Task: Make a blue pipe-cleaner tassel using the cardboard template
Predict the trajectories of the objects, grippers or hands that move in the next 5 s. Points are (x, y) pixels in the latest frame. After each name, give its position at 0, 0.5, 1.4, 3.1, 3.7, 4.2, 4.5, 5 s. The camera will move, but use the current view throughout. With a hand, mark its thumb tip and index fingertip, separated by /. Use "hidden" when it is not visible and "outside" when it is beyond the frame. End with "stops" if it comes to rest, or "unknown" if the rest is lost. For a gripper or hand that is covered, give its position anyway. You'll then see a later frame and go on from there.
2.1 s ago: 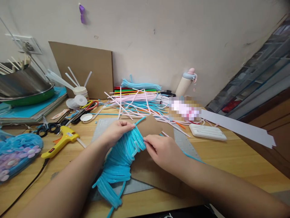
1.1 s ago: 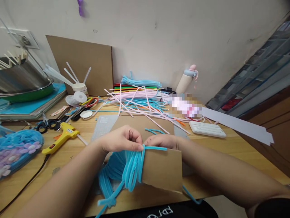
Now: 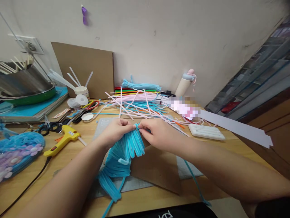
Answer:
blue looped pipe-cleaner tassel: (121, 156) (123, 151) (123, 170) (125, 178) (123, 173) (127, 162) (123, 152) (127, 160)
small brown cardboard template: (146, 144) (147, 123) (162, 162) (165, 176) (158, 163) (152, 150) (147, 124) (158, 142)
left hand: (138, 127)/(131, 132) (133, 120)/(127, 125) (144, 145)/(137, 148) (147, 153)/(139, 155) (146, 148)/(138, 151) (144, 132)/(136, 137) (134, 121)/(129, 125) (139, 130)/(134, 133)
right hand: (143, 131)/(141, 134) (150, 140)/(143, 138) (145, 143)/(151, 147) (148, 156)/(152, 160) (149, 142)/(153, 143) (150, 133)/(152, 138) (152, 142)/(152, 148) (145, 163)/(142, 164)

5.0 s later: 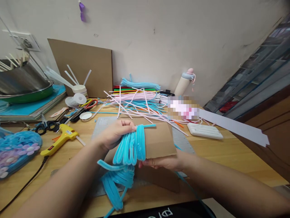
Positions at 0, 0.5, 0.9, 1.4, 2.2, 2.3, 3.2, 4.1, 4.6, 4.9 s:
blue looped pipe-cleaner tassel: (125, 159) (123, 172) (122, 170) (122, 166) (121, 167) (121, 167) (121, 161) (121, 162) (118, 167) (118, 171)
small brown cardboard template: (157, 141) (162, 169) (155, 160) (153, 154) (151, 154) (150, 153) (148, 140) (146, 137) (148, 143) (153, 152)
left hand: (137, 128)/(132, 131) (144, 145)/(137, 147) (144, 144)/(136, 147) (142, 140)/(135, 142) (141, 139)/(136, 142) (140, 138)/(136, 142) (138, 129)/(135, 134) (138, 132)/(135, 138) (138, 138)/(135, 142) (139, 147)/(135, 150)

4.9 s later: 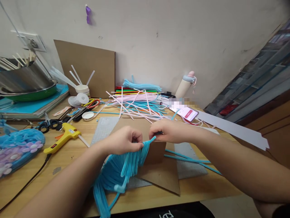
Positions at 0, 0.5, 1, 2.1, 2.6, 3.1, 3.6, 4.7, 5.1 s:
blue looped pipe-cleaner tassel: (120, 170) (123, 181) (122, 178) (118, 165) (118, 160) (118, 165) (117, 166) (124, 160) (125, 159)
small brown cardboard template: (155, 152) (165, 181) (158, 172) (148, 137) (151, 135) (151, 139) (152, 138) hidden hidden
left hand: (142, 146)/(137, 149) (147, 163)/(142, 164) (144, 158)/(140, 160) (139, 133)/(133, 137) (139, 134)/(136, 136) (142, 135)/(139, 139) (144, 135)/(140, 138) (144, 142)/(144, 131) (146, 136)/(141, 140)
right hand: (155, 138)/(151, 141) (156, 162)/(165, 161) (158, 158)/(161, 157) (182, 130)/(181, 132) (147, 129)/(143, 126) (147, 132)/(144, 130) (148, 131)/(145, 130) (144, 134)/(142, 134) (147, 133)/(146, 132)

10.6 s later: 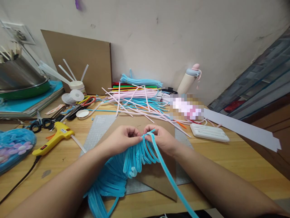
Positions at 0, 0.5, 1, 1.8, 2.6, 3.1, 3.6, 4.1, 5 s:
blue looped pipe-cleaner tassel: (118, 170) (117, 170) (118, 170) (116, 169) (116, 169) (115, 170) (115, 170) (115, 171) (113, 159)
left hand: (144, 138)/(140, 141) (144, 138)/(140, 141) (144, 138)/(139, 141) (144, 137)/(140, 140) (143, 136)/(139, 139) (144, 136)/(141, 136) (144, 135)/(142, 139) (144, 137)/(140, 140) (130, 120)/(127, 123)
right hand: (143, 139)/(145, 137) (142, 139)/(144, 137) (142, 142)/(144, 139) (143, 135)/(144, 136) (142, 139)/(145, 135) (142, 134)/(146, 136) (143, 134)/(145, 135) (144, 133)/(145, 135) (145, 132)/(146, 132)

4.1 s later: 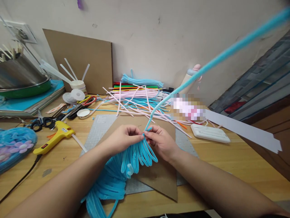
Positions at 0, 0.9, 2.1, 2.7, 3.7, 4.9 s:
blue looped pipe-cleaner tassel: (116, 170) (114, 159) (116, 157) (120, 153) (123, 152) (124, 153)
left hand: (145, 137)/(142, 140) (132, 119)/(128, 123) (134, 125)/(131, 129) (135, 125)/(134, 123) (132, 120)/(130, 122) (135, 121)/(132, 124)
right hand: (145, 132)/(146, 135) (146, 132)/(148, 132) (144, 135)/(142, 134) (145, 135)/(144, 135) (142, 133)/(143, 134) (147, 130)/(145, 124)

